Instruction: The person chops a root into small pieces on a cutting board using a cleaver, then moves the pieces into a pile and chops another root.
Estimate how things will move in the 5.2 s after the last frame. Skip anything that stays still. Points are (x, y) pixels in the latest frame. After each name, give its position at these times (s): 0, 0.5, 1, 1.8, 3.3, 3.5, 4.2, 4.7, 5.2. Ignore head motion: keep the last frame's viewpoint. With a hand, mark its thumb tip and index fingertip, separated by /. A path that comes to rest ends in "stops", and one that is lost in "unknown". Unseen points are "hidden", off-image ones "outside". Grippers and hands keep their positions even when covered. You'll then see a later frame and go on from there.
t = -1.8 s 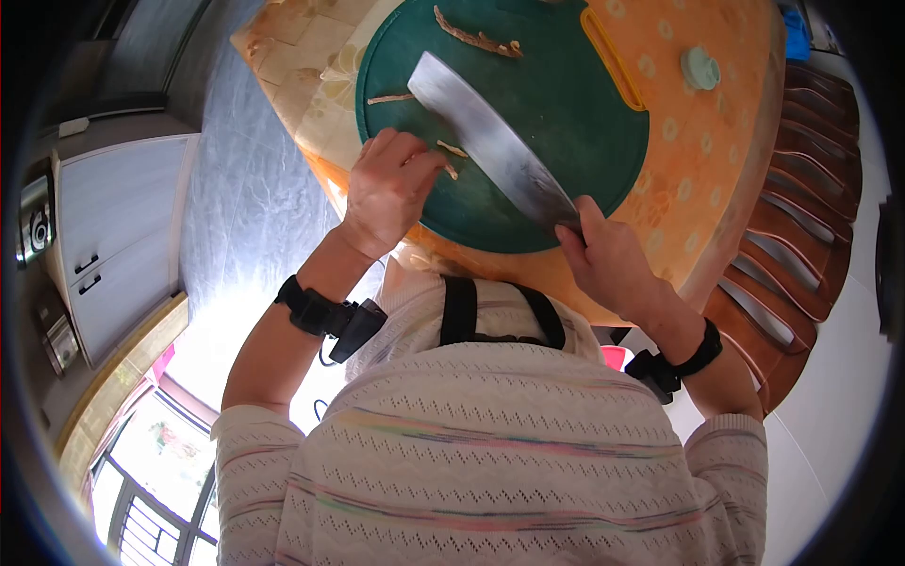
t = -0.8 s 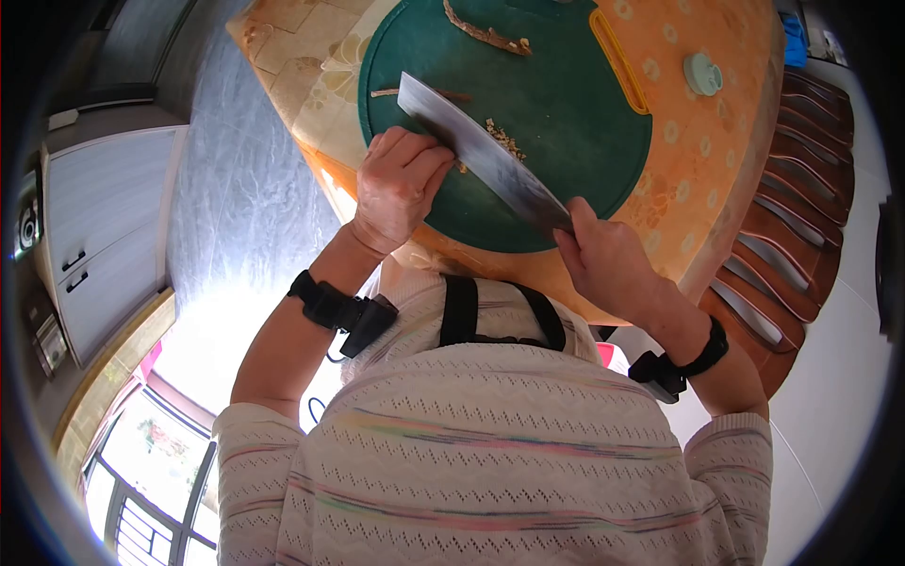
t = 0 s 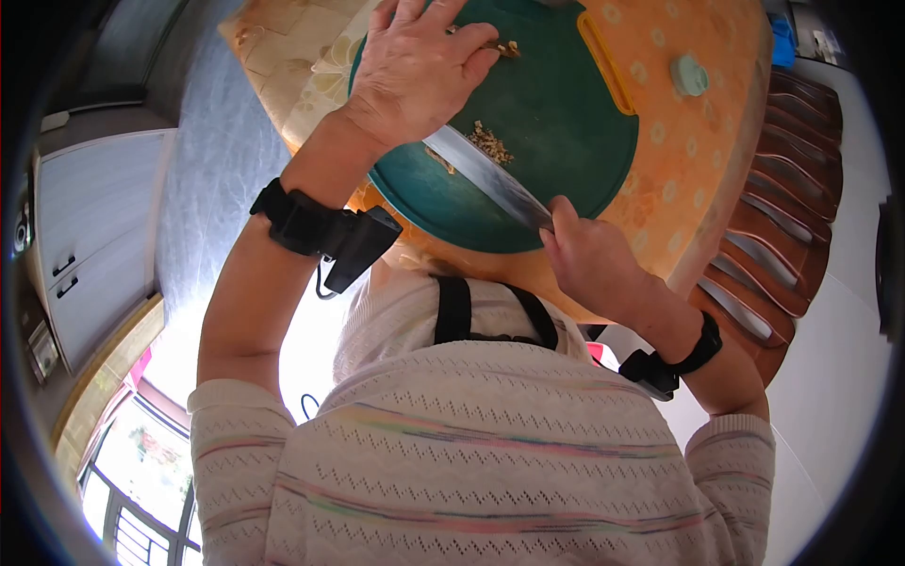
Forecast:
steel cleaver: (478, 170) (473, 178) (469, 182) (470, 156) (479, 143) (465, 153) (454, 171) (461, 191) (454, 194)
left hand: (487, 59)/(490, 38) (469, 58)/(475, 40) (466, 64)/(467, 46) (421, 160)/(431, 151) (422, 181)/(434, 171) (411, 174)/(422, 164) (380, 52)/(386, 41) (429, 73)/(435, 56) (420, 74)/(425, 61)
right hand: (546, 235)/(558, 227) (552, 252)/(555, 237) (543, 252)/(548, 238) (544, 228)/(557, 214) (557, 223)/(571, 213) (547, 227)/(562, 218) (546, 231)/(556, 222) (546, 250)/(547, 239) (539, 254)/(542, 241)

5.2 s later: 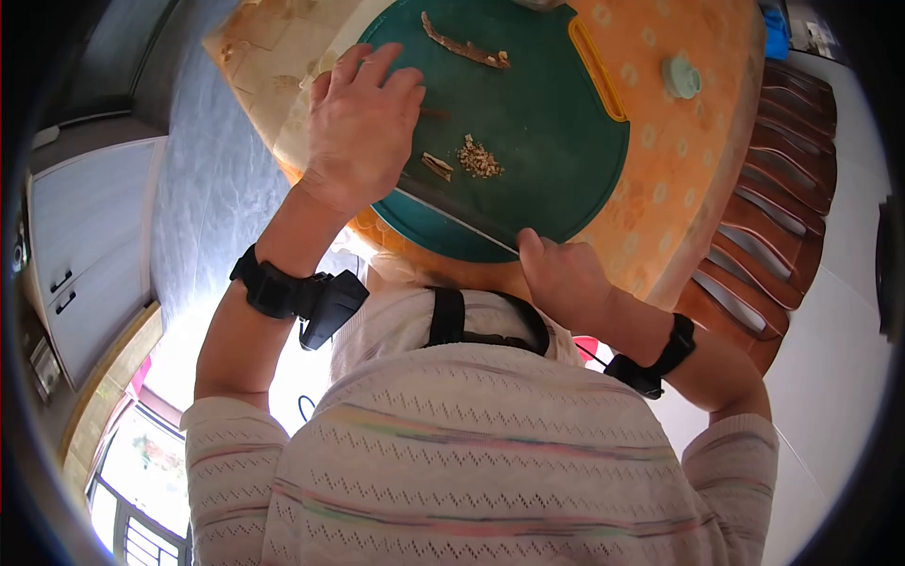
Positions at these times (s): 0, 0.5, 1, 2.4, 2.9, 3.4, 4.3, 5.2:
steel cleaver: (445, 214) (454, 186) (458, 178) (457, 176) (451, 184) (454, 186) (448, 200) (471, 172)
short root piece: (436, 168) (436, 168) (437, 180) (431, 186) (426, 189) (426, 183) (426, 183) (434, 191)
left hand: (408, 94)/(412, 79) (380, 90)/(386, 77) (412, 197)/(418, 188) (405, 203)/(412, 195) (409, 200)/(418, 190) (357, 141)/(361, 132) (421, 103)/(422, 82) (413, 194)/(423, 185)
right hand: (530, 266)/(532, 254) (530, 242)/(541, 231) (537, 241)/(548, 228) (544, 241)/(558, 230) (541, 243)/(555, 232) (541, 241)/(554, 230) (548, 252)/(547, 244) (550, 241)/(563, 228)

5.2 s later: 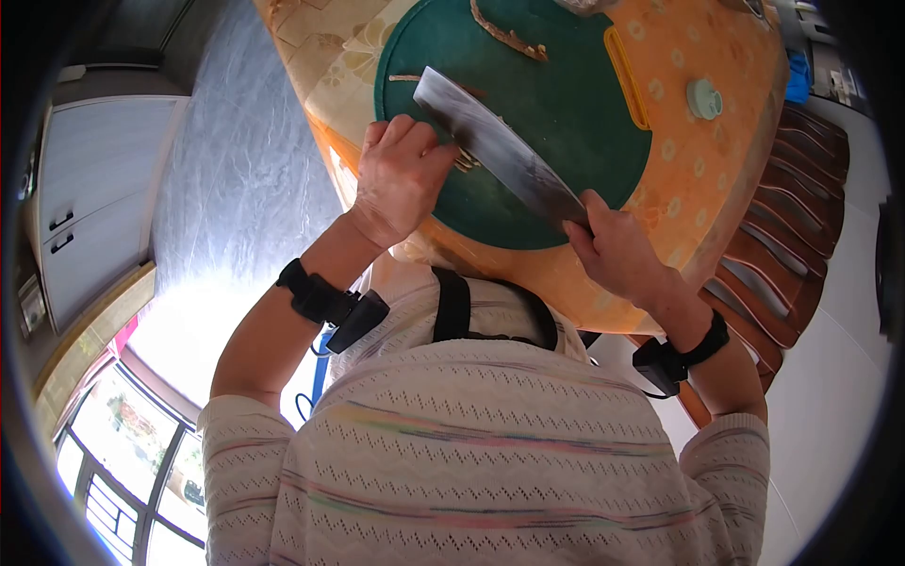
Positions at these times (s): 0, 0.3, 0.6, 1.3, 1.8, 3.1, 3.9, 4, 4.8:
steel cleaver: (499, 150) (499, 154) (497, 154) (497, 151) hidden (485, 153) (485, 172) (485, 171) (492, 159)
left hand: (439, 164)/(452, 154) (443, 164)/(453, 155) (444, 163)/(453, 156) (444, 159)/(453, 150) (442, 159)/(450, 149) (437, 159)/(446, 148) (489, 68)/(499, 46) (487, 69)/(496, 50) (439, 165)/(456, 154)

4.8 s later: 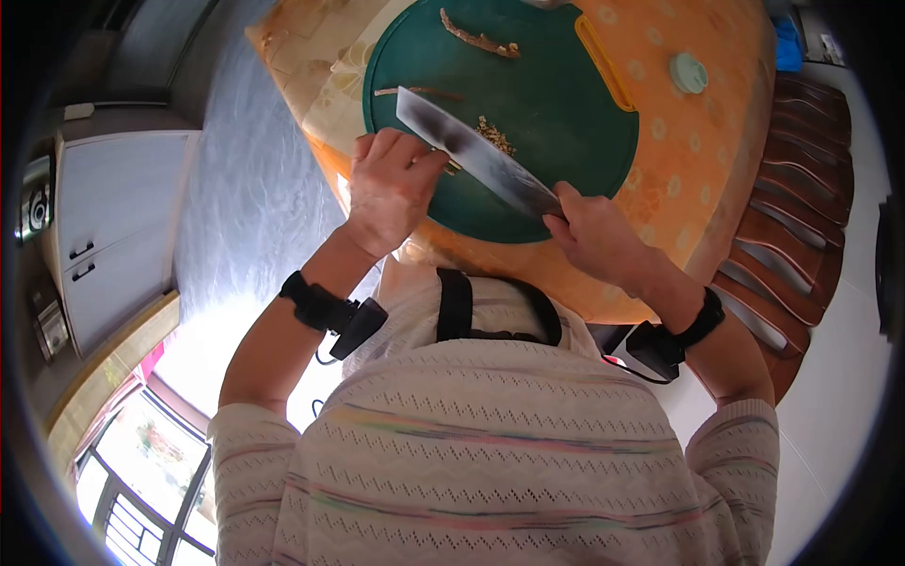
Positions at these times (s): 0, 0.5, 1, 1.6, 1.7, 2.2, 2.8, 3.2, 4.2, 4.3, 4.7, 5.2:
steel cleaver: (477, 156) (481, 156) (471, 161) (468, 167) (469, 168) (465, 174) (468, 174) (475, 158) (484, 157) (476, 159) (474, 162) (471, 165)
left hand: (426, 167)/(440, 154) (431, 177)/(445, 164) (427, 173)/(442, 159) (395, 69)/(409, 59) (424, 51)/(440, 38) (432, 78)/(444, 68) (432, 71)/(442, 63) (400, 120)/(413, 106) (423, 171)/(432, 158) stops
right hand: (548, 220)/(561, 210) (555, 220)/(567, 209) (549, 224)/(562, 214) (545, 228)/(557, 222) (548, 230)/(558, 223) (557, 243)/(555, 229) (552, 249)/(556, 236) (549, 220)/(563, 209) (556, 222)/(571, 213) (552, 224)/(567, 215) (543, 231)/(558, 221) (545, 230)/(556, 220)

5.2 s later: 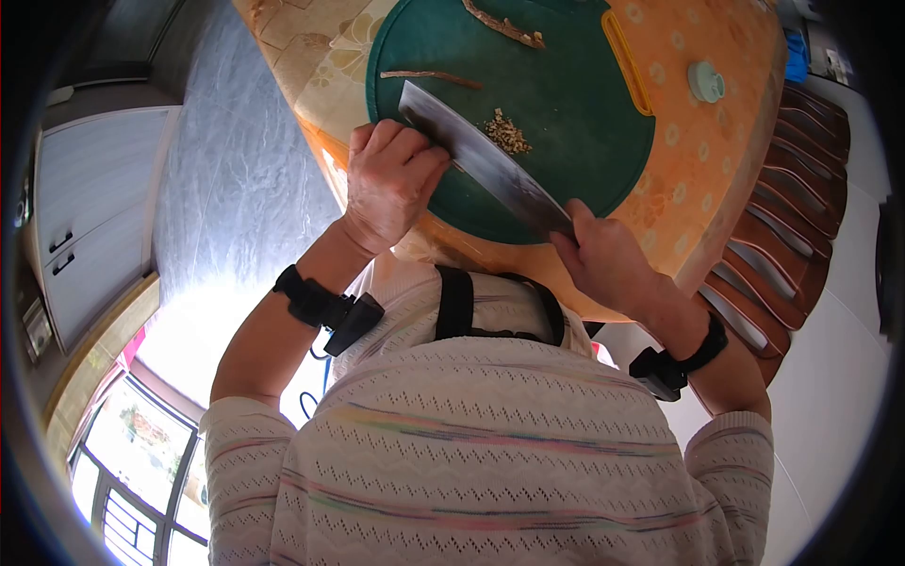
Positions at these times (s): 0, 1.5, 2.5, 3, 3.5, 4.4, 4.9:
steel cleaver: (484, 161) (487, 177) (490, 155) (517, 146) (533, 140) (481, 152) (482, 154)
short root piece: hidden hidden (454, 161) (459, 157) (459, 159) (434, 168) (443, 170)
left hand: (437, 165)/(444, 154) (501, 49)/(512, 33) (414, 145)/(432, 132) (440, 158)/(448, 149) (449, 133)/(460, 128) (411, 169)/(424, 160) (422, 172)/(434, 162)
right hand: (558, 237)/(571, 228) (553, 246)/(565, 236) (562, 237)/(576, 226) (574, 235)/(590, 225) (582, 231)/(598, 220) (550, 234)/(568, 227) (552, 233)/(571, 227)

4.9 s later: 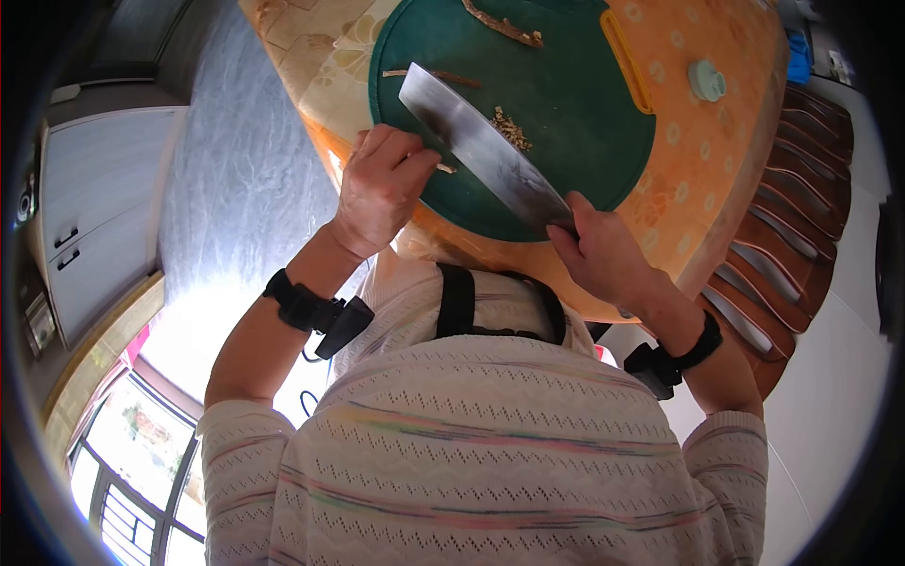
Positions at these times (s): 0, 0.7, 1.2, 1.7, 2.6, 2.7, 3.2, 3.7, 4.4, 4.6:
steel cleaver: (482, 151) (478, 153) (473, 159) (477, 167) (472, 182) (471, 184) (474, 161) (477, 155) (473, 159) hidden
left hand: (423, 169)/(434, 158) (432, 167)/(441, 157) (386, 79)/(391, 65) (450, 33)/(458, 20) (452, 61)/(466, 52) (447, 63)/(461, 52) (401, 95)/(412, 84) (431, 168)/(438, 159) stops
right hand: (552, 230)/(571, 224) (553, 230)/(568, 222) (551, 233)/(566, 228) (548, 236)/(562, 230) (548, 258)/(552, 238) (547, 255)/(551, 239) (546, 232)/(559, 222) stops

